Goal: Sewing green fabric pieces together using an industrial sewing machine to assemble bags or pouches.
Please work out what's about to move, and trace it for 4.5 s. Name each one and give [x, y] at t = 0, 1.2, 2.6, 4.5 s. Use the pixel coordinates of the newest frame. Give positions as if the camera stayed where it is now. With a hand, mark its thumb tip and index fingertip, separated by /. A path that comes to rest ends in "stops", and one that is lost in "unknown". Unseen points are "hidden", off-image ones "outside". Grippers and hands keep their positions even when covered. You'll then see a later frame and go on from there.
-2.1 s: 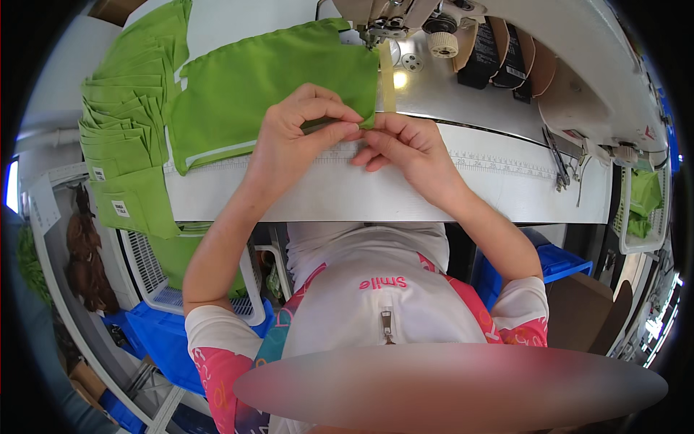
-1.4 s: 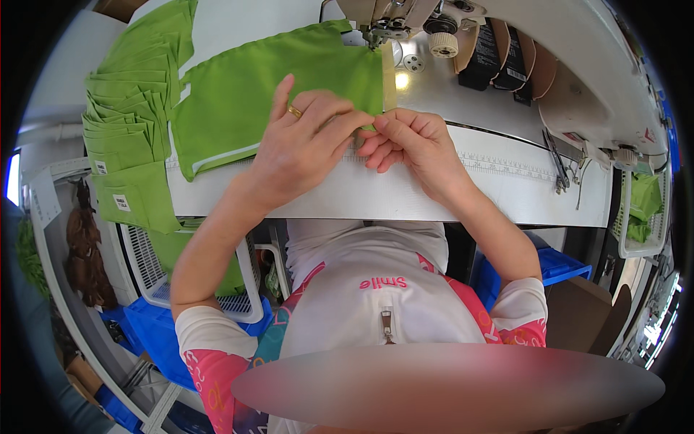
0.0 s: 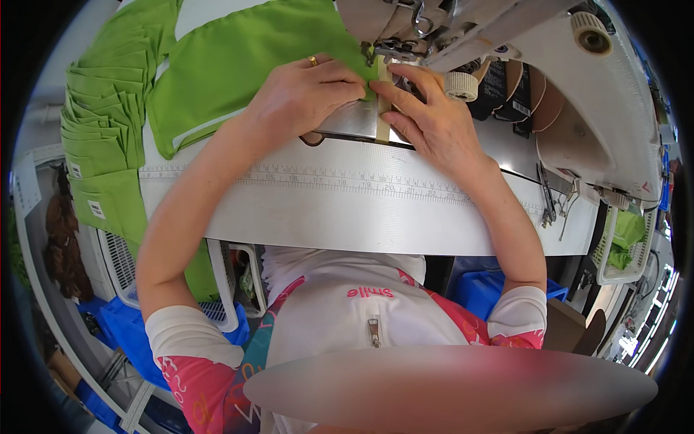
green fabric bag with pale strip: [244, 63] [239, 55] [230, 53] [286, 167]
left hand: [346, 99]/[359, 92] [342, 75]/[361, 68] [251, 69]/[233, 27] [291, 175]/[289, 165]
right hand: [387, 118]/[377, 86] [397, 90]/[379, 70] [386, 100]/[395, 95] [372, 172]/[391, 178]

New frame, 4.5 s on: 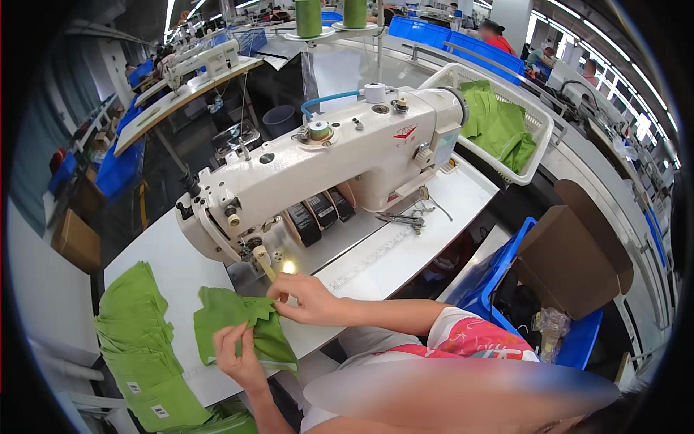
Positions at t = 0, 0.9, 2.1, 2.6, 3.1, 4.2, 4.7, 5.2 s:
green fabric bag with pale strip: [241, 325] [248, 337] [256, 344] [193, 386] [236, 313] [229, 300] [220, 297] [201, 274]
left hand: [247, 329]/[242, 324] [239, 319]/[237, 318] [240, 335]/[238, 331] [159, 362]/[160, 355] [250, 276]/[247, 276] [240, 264]/[231, 247] [262, 302]/[263, 292] [245, 272]/[247, 263]
right hand: [276, 306]/[285, 302] [275, 328]/[272, 318] [283, 318]/[280, 315] [216, 372]/[207, 368] [285, 305]/[271, 300] [277, 291]/[269, 287] [290, 287]/[274, 286] [276, 267]/[263, 263]

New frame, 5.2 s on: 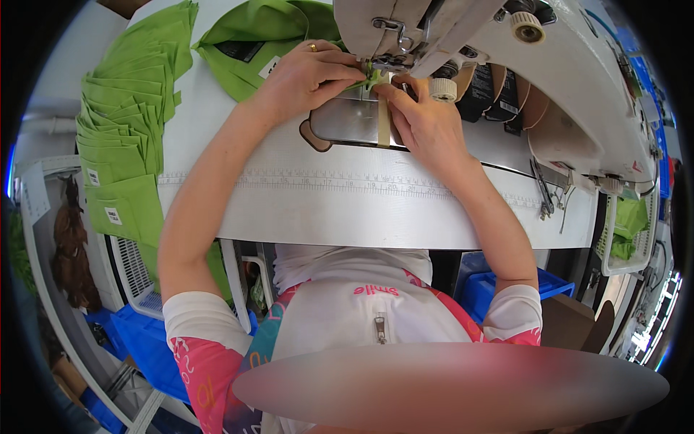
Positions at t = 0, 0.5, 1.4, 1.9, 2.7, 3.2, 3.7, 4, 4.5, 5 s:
green fabric bag with pale strip: [276, 46] [282, 48] [285, 170] [309, 180] [312, 238] [309, 244] [306, 246] [309, 245] [197, 258] [287, 131]
left hand: [348, 82]/[361, 73] [210, 25]/[210, 34] [344, 258]/[347, 246] [314, 192]/[309, 185] [291, 190]/[288, 172] [294, 190]/[291, 172] [273, 189]/[264, 171] [279, 195]/[267, 184] [148, 170]/[160, 153] [342, 94]/[338, 89]
right hand: [395, 108]/[384, 90] [540, 423]/[540, 419] [357, 192]/[350, 192] [389, 180]/[399, 186] [367, 236]/[394, 212] [379, 218]/[392, 203] [388, 202]/[391, 180] [403, 196]/[401, 178] [279, 233]/[250, 236] [369, 170]/[354, 154]

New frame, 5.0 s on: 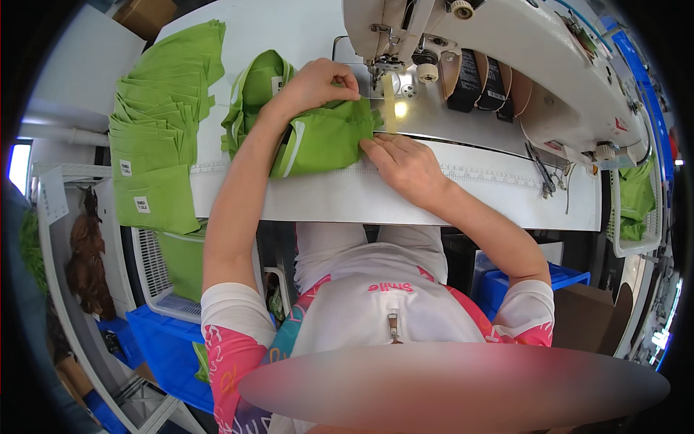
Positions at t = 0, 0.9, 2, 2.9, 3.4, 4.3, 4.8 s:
green fabric bag with pale strip: [309, 125] [322, 103] [312, 66] [314, 46] [270, 171] [211, 262] [219, 355]
left hand: [354, 95]/[350, 92] [370, 83]/[368, 59] [356, 117]/[365, 108] [293, 39]/[294, 25] [220, 207]/[207, 183] [196, 269]/[197, 249] [221, 362]/[214, 362]
right hand: [380, 156]/[367, 141] [387, 138]/[385, 129] [400, 122]/[383, 110] [349, 134]/[341, 103] [340, 214]/[331, 180] [380, 119]/[373, 108] [367, 147]/[360, 130]

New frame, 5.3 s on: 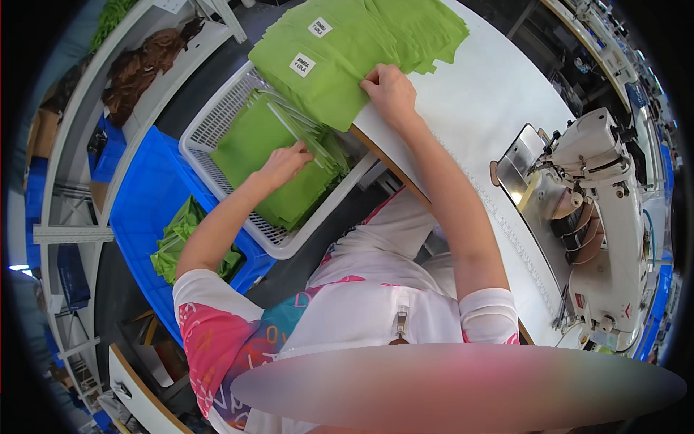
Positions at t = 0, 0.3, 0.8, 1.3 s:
green fabric panel with labeled pocket: [309, 72] [380, 131] [432, 164] [436, 163]
right hand: [362, 81]/[371, 77] [459, 141]/[460, 141] [514, 171]/[509, 167] [515, 171]/[511, 167]

